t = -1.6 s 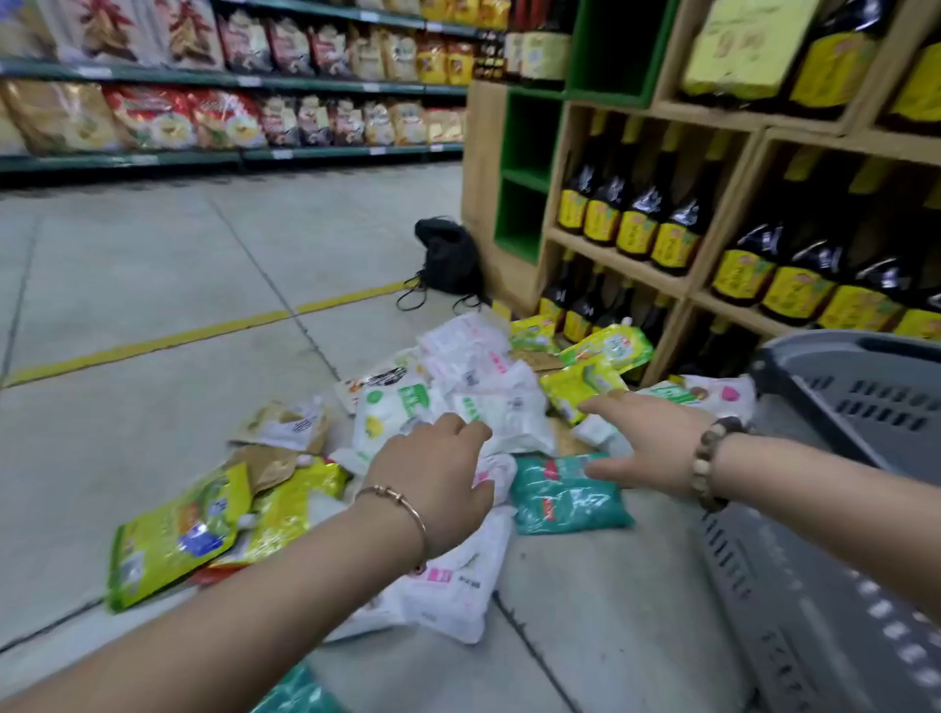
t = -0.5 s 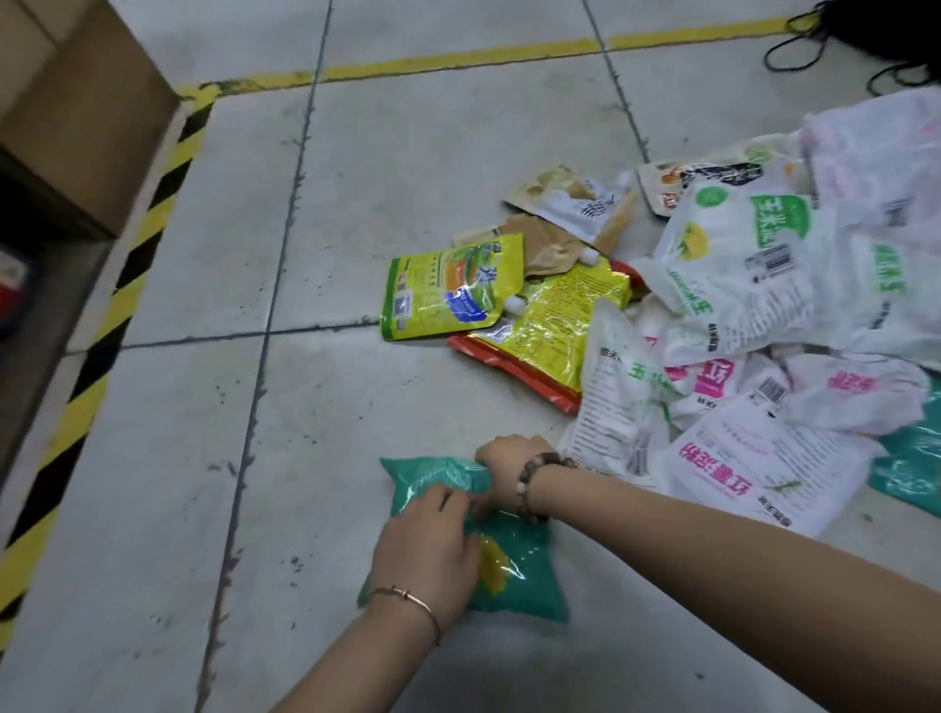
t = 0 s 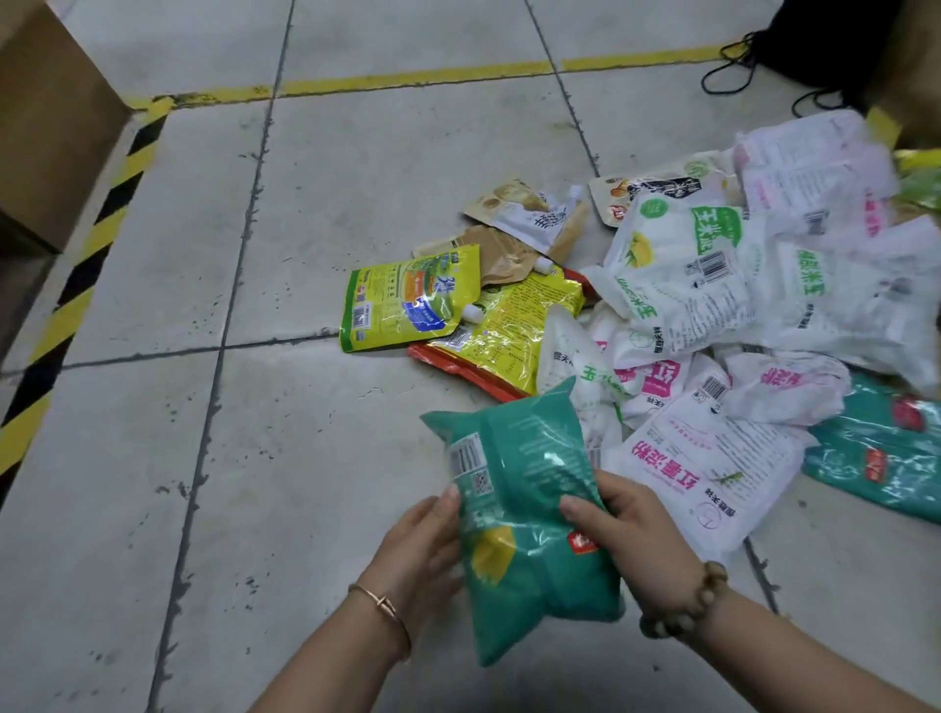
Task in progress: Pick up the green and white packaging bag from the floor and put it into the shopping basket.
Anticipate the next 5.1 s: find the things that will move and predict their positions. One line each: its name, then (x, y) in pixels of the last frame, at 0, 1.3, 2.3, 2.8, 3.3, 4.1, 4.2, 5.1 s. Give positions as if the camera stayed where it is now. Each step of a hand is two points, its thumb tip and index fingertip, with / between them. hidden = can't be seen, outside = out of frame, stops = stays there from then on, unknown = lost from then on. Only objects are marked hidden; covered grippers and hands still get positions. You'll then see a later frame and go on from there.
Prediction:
teal corn starch bag: (526, 515) (480, 538) hidden hidden outside outside outside hidden
white and green corn starch bag: (581, 375) (592, 422) hidden hidden outside outside outside outside
left hand: (464, 486)/(476, 495) (451, 502)/(448, 499) unknown
right hand: (544, 503)/(538, 503) (608, 415)/(612, 410) unknown

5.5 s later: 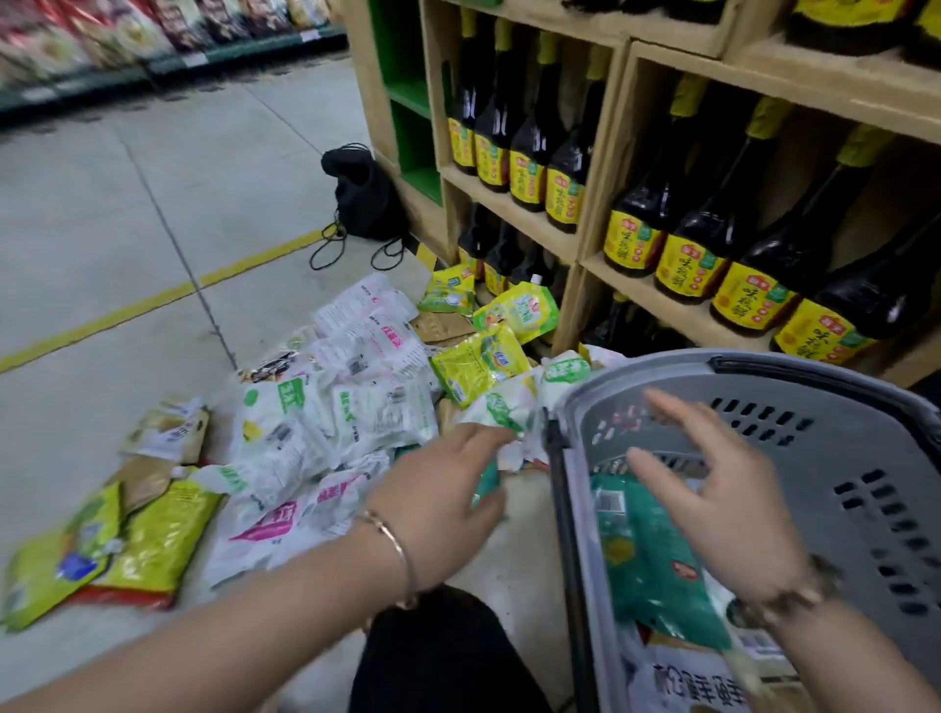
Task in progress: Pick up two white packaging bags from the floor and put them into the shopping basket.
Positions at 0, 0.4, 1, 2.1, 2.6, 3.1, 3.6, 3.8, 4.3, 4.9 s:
white and pink sweet potato starch bag: (319, 566) (319, 566) (319, 566) (341, 555) (308, 504) (332, 384) (534, 377) (659, 442) (692, 514) (686, 517)
white and pink sweet potato starch bag: (350, 485) (350, 485) (350, 485) (344, 448) (391, 436) (459, 387) (791, 476) (845, 594) (753, 640) (745, 659)
left hand: (492, 472)/(507, 410) (273, 472)/(278, 425) (277, 555)/(277, 524) (341, 534)/(333, 525) (298, 476)/(295, 464) (340, 356)/(311, 342) (550, 310)/(534, 295) (704, 365)/(697, 368) (746, 486)/(748, 471) (724, 550)/(795, 532)
right hand: (604, 442)/(614, 382) (344, 443)/(351, 393) (362, 512)/(361, 484) (370, 434)/(365, 427) (428, 391)/(437, 375) (500, 308)/(502, 305) outside/(916, 394) outside/(927, 518) (862, 628)/(866, 637) (721, 615)/(795, 573)

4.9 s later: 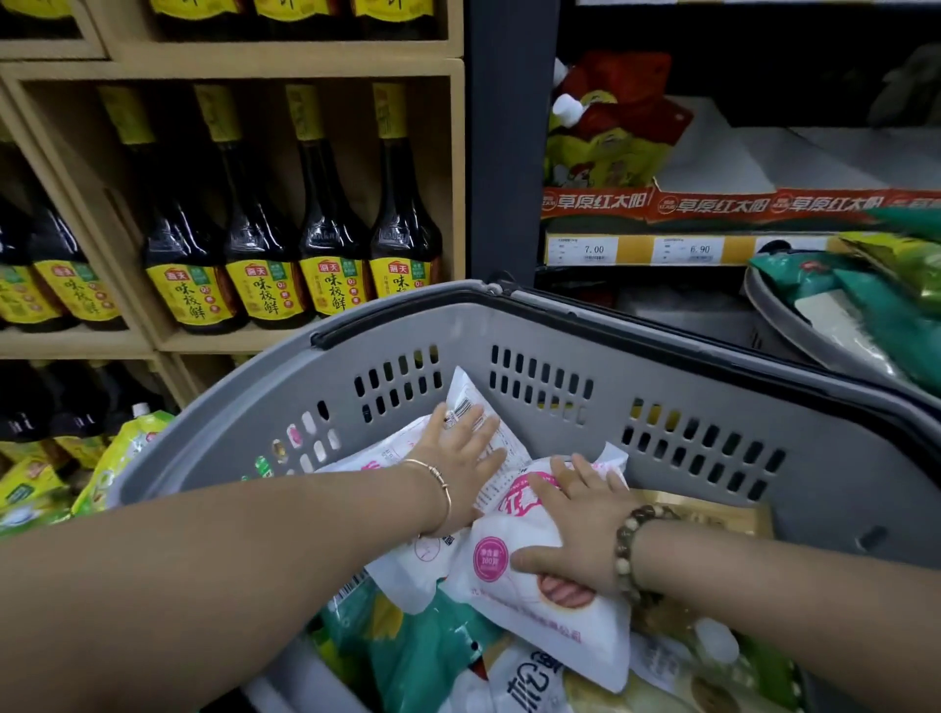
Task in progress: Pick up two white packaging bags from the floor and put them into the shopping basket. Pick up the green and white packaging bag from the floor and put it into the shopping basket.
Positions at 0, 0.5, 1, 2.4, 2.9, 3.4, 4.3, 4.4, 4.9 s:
white and pink sweet potato starch bag: (426, 500) (437, 505) (416, 443) stops
white and pink sweet potato starch bag: (544, 570) (542, 570) (575, 468) stops
left hand: (478, 500)/(505, 437) (465, 520)/(488, 459) (452, 436)/(454, 420) outside outside outside outside outside outside
right hand: (505, 555)/(526, 466) (501, 570)/(527, 477) (481, 478)/(508, 421) outside outside outside outside outside (62, 689)/(62, 698)

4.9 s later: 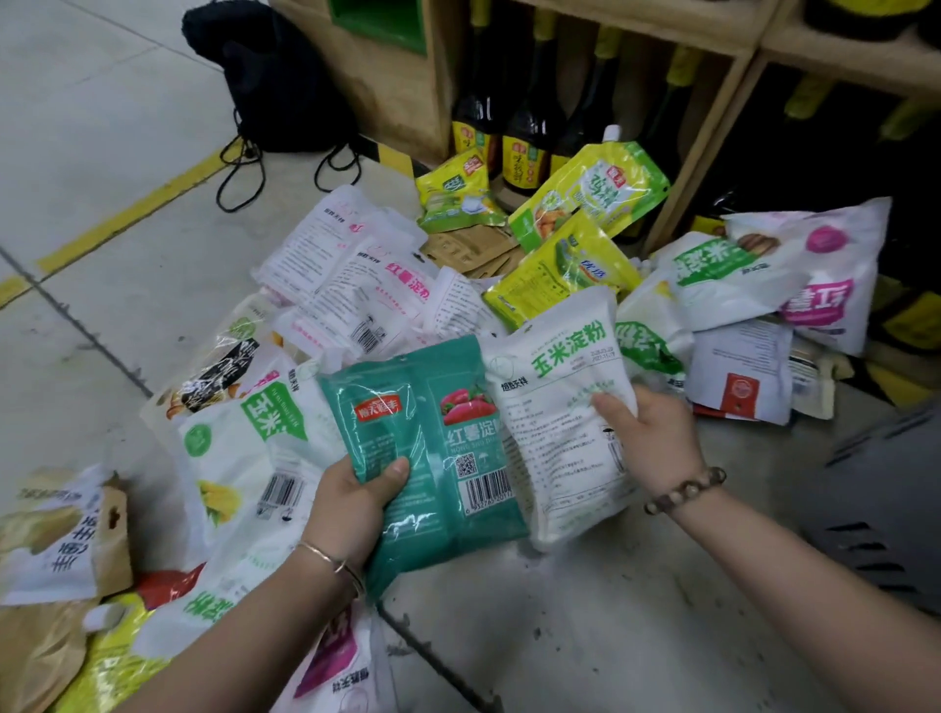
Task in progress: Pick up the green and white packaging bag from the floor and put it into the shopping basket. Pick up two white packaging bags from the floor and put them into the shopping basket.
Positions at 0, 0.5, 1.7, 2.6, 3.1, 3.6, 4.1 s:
teal sweet potato starch bag: (426, 459) (543, 286) hidden outside outside outside outside
white and green corn starch bag: (566, 412) (886, 234) hidden hidden outside outside hidden
left hand: (408, 460)/(415, 452) (525, 301)/(533, 272) unknown
right hand: (601, 391)/(591, 396) (903, 246)/(903, 253) unknown

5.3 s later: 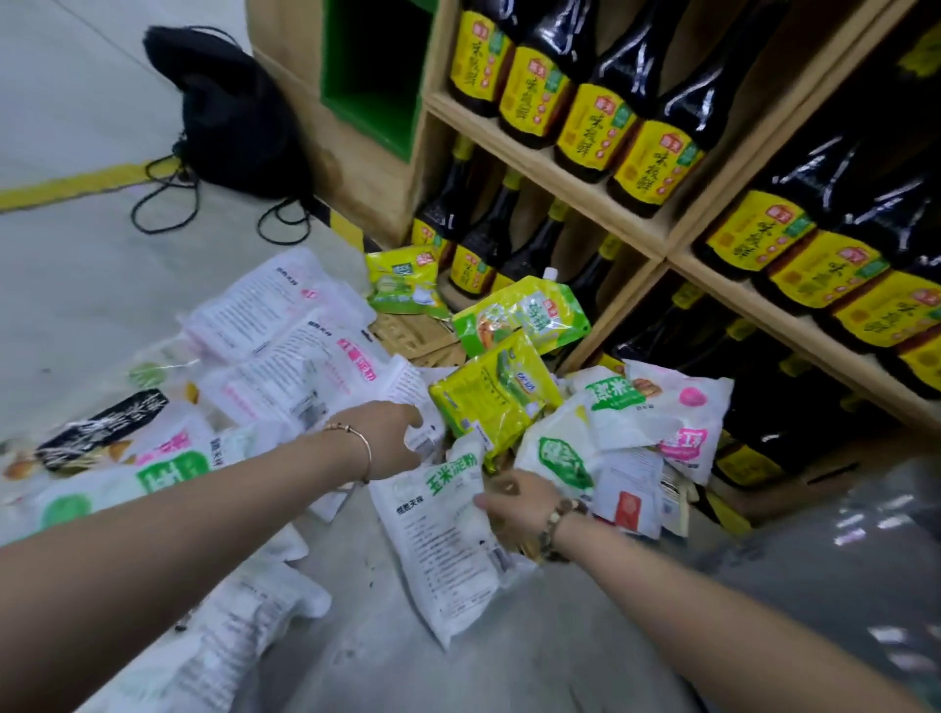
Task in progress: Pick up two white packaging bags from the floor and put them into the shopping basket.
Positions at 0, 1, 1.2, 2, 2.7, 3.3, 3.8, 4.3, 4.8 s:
white and green corn starch bag: (445, 537) (441, 502) (434, 498) (412, 511) (400, 578) (403, 590) (399, 583) (418, 567) (487, 514)
white bag with green label and corn picture: (562, 456) (562, 456) (562, 456) (520, 504) (480, 557) (485, 543) (488, 535) (502, 539) (610, 497)
left hand: (422, 453)/(421, 416) (436, 456)/(431, 462) (429, 447)/(403, 452) (408, 459)/(396, 470) (405, 566)/(405, 555) (403, 566)/(405, 545) (402, 564)/(390, 544) (420, 550)/(419, 539) (490, 476)/(486, 475)
right hand: (473, 500)/(489, 495) (456, 485)/(453, 478) (540, 457)/(525, 484) (522, 462)/(547, 477) (490, 515)/(477, 543) (503, 485)/(506, 486) (484, 510)/(479, 513) (491, 513)/(492, 505) (615, 488)/(617, 477)

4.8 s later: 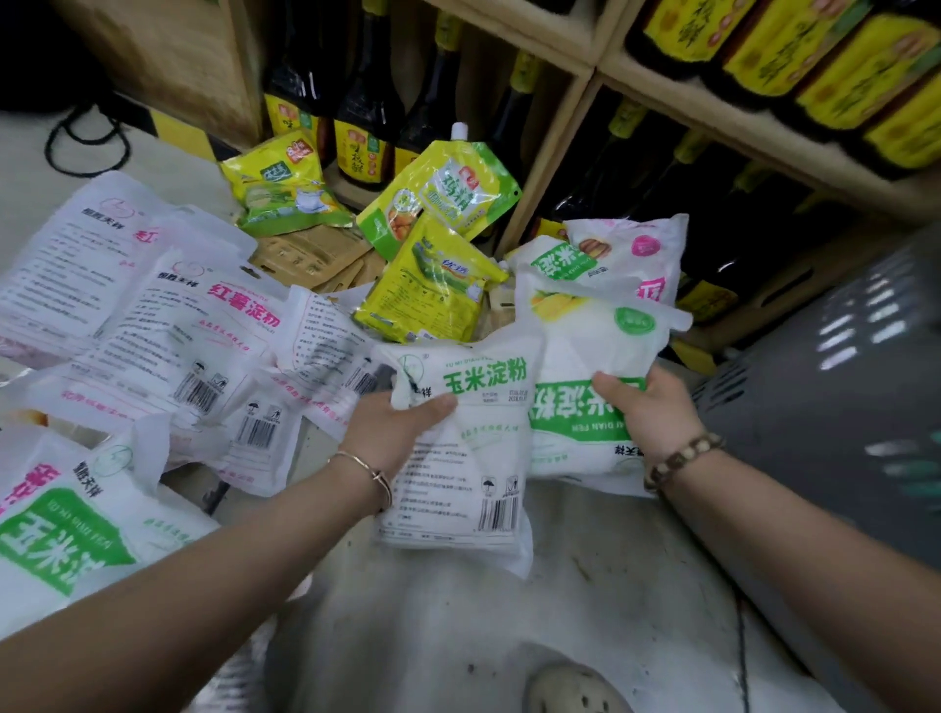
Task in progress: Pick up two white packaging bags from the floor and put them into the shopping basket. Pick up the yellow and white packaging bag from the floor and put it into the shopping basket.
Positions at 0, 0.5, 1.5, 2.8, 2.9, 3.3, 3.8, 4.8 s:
white and green corn starch bag: (459, 441) (576, 317) outside (903, 355) (906, 356) (892, 367) outside outside
white bag with green label and corn picture: (591, 385) (837, 211) outside outside outside outside outside outside
left hand: (452, 399)/(446, 400) (552, 232)/(547, 230) outside outside (926, 365)/outside (856, 383)/(933, 322) (894, 388)/(927, 341) (644, 162)/(636, 78)
right hand: (593, 372)/(593, 359) (840, 176)/(835, 152) outside outside outside outside outside (733, 139)/(759, 28)

